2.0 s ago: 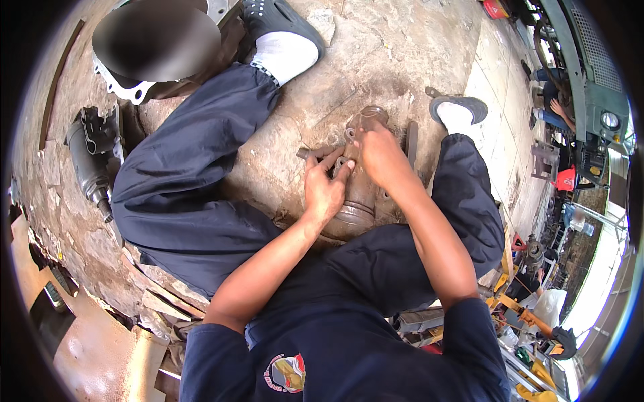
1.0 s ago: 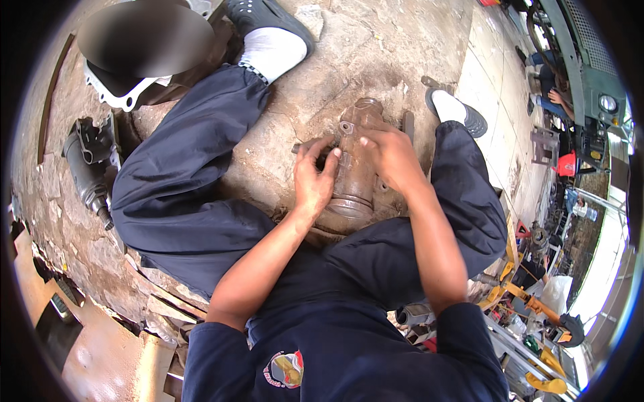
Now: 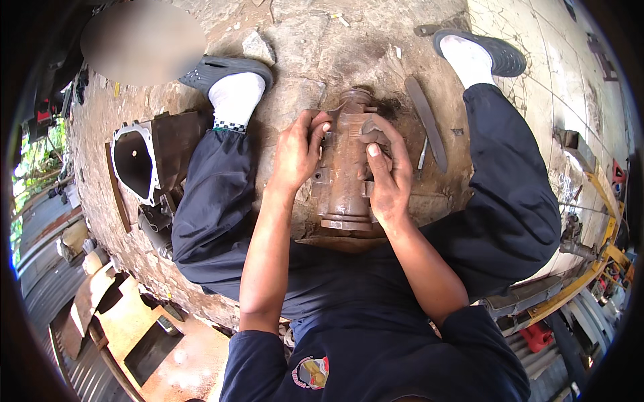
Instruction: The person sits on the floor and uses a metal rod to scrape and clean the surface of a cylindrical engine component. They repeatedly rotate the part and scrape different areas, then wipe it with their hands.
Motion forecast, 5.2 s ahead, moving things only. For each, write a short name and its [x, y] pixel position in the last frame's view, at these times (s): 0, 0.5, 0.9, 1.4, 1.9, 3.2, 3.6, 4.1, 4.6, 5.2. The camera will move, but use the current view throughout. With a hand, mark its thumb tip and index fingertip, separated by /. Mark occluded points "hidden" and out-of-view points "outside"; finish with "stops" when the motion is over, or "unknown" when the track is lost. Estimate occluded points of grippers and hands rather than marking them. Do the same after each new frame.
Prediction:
reddish-brown sandpaper piece: [320, 119] [326, 120] [329, 122] [328, 120] [328, 119] [334, 130] [333, 124] [335, 116] [335, 129] [337, 124]
left hand: [325, 125]/[324, 119] [331, 126]/[325, 119] [333, 128]/[327, 119] [330, 128]/[329, 120] [332, 127]/[334, 114] [339, 136]/[338, 126] [337, 127]/[335, 117] [339, 125]/[337, 115] [339, 142]/[341, 128] [341, 137]/[342, 122]
right hand: [370, 146]/[375, 119] [363, 147]/[368, 121] [360, 152]/[367, 124] [356, 156]/[363, 127] [357, 154]/[359, 132] [362, 176]/[350, 146] [371, 176]/[363, 145] [370, 179]/[365, 152] [363, 157]/[391, 120] [359, 157]/[383, 119]

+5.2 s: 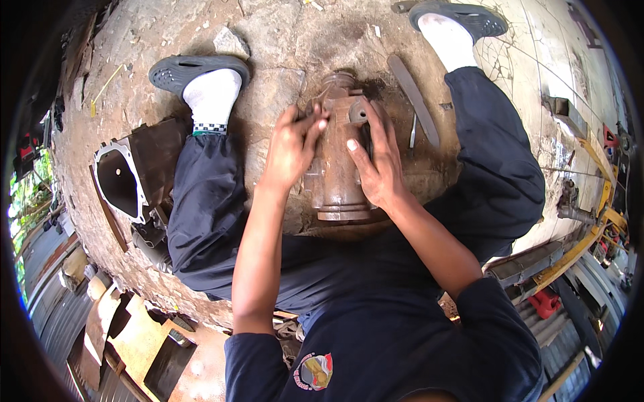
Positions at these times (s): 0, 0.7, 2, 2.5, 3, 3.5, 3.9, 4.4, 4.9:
reddish-brown sandpaper piece: [319, 112] [315, 114] [312, 104] [327, 127] [292, 172] [309, 196] [322, 216] [323, 201] [303, 199]
left hand: [325, 124]/[324, 109] [317, 119]/[315, 106] [314, 107]/[307, 98] [332, 136]/[324, 118] [286, 175]/[288, 165] [306, 199]/[297, 188] [314, 214]/[303, 211] [324, 222]/[297, 197] [308, 221]/[295, 202]
right hand: [346, 143]/[367, 101] [345, 141]/[366, 99] [347, 137]/[356, 102] [350, 135]/[357, 100] [349, 135]/[358, 102] [329, 181]/[318, 164] [337, 228]/[314, 185] [343, 212]/[326, 161] [325, 207]/[321, 189]

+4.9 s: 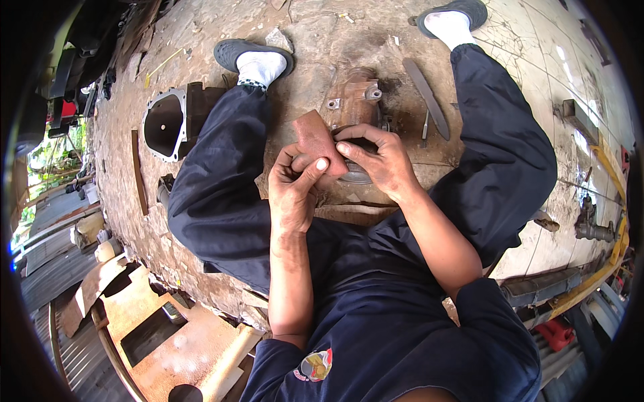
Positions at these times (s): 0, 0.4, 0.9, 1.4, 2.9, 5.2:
reddish-brown sandpaper piece: [319, 143] [311, 140] [308, 143] [307, 143] [340, 97] [350, 101]
left hand: [320, 159]/[312, 146] [324, 152]/[313, 152] [322, 150]/[309, 157] [322, 153]/[315, 143] [344, 88]/[345, 96] [351, 89]/[351, 96]
right hand: [337, 152]/[336, 140] [335, 161]/[330, 138] [335, 158]/[334, 146] [335, 157]/[337, 146] [365, 117]/[362, 115] [372, 123]/[367, 122]

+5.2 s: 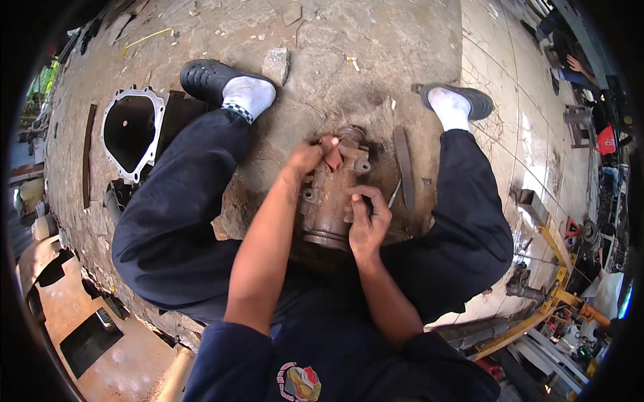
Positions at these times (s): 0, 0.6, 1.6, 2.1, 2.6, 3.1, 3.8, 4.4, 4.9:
reddish-brown sandpaper piece: [331, 152] [331, 158] [329, 164] [332, 153] [336, 143] [333, 147] [349, 136] [303, 155] [314, 142]
left hand: [338, 143]/[332, 145] [339, 145]/[337, 153] [337, 152]/[325, 158] [341, 146]/[332, 158] [347, 140]/[336, 154] [345, 140]/[332, 153] [358, 132]/[332, 137] [311, 143]/[302, 142] [327, 142]/[316, 143]

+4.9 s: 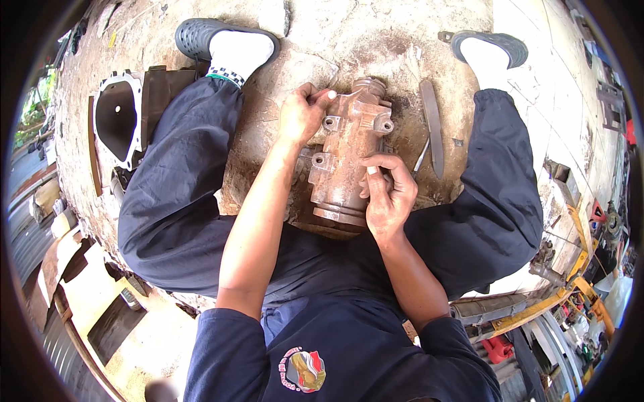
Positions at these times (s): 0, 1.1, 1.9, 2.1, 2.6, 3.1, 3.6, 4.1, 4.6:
reddish-brown sandpaper piece: [321, 98] [327, 88] [331, 92] [326, 103] [329, 89] [333, 99] [326, 109] [315, 99] [294, 131]
left hand: [336, 97]/[325, 99] [341, 90]/[324, 92] [345, 96]/[317, 95] [339, 102]/[311, 98] [346, 93]/[315, 93] [350, 100]/[319, 95] [344, 106]/[319, 101] [333, 98]/[315, 94] [299, 132]/[297, 126]
right hand: [371, 167]/[366, 163] [364, 163]/[359, 162] [365, 167]/[361, 163] [364, 168]/[361, 163] [363, 167]/[360, 164] [370, 167]/[366, 164] [369, 168]/[365, 167] [368, 165]/[364, 163] [430, 153]/[433, 151]

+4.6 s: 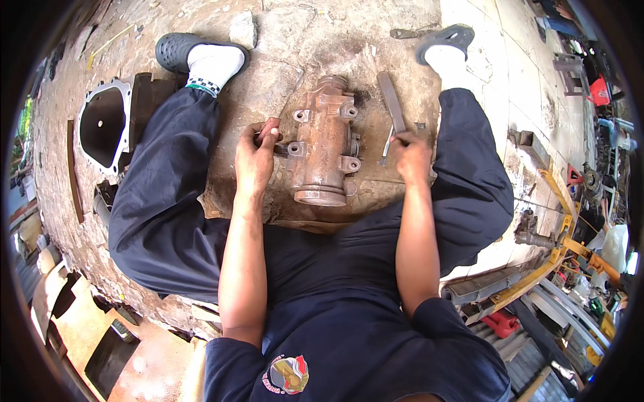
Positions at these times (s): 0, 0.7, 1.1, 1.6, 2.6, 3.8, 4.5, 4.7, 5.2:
rusty cylindrical engine component: [325, 143] [325, 143] [325, 143] [325, 143] [334, 148] [343, 148] stops
reddish-brown sandpaper piece: [268, 131] [277, 133] [311, 153] [302, 161] [294, 132] [310, 133] stops
thin metal rod: [387, 145] [392, 112] [378, 120] [382, 139] [362, 83] [338, 79] [340, 75] [340, 83] [332, 73]
left hand: [272, 130]/[270, 127] [305, 138]/[284, 125] [328, 160]/[318, 118] [309, 164]/[321, 133] [310, 126]/[298, 124] [322, 133]/[312, 136] stops
right hand: [395, 139]/[398, 137] [370, 138]/[369, 132] [344, 131]/[349, 125] [351, 137]/[362, 135] [325, 99]/[332, 92] [323, 102]/[333, 93] [327, 102]/[334, 89] [324, 105]/[332, 90] [328, 96]/[333, 84]

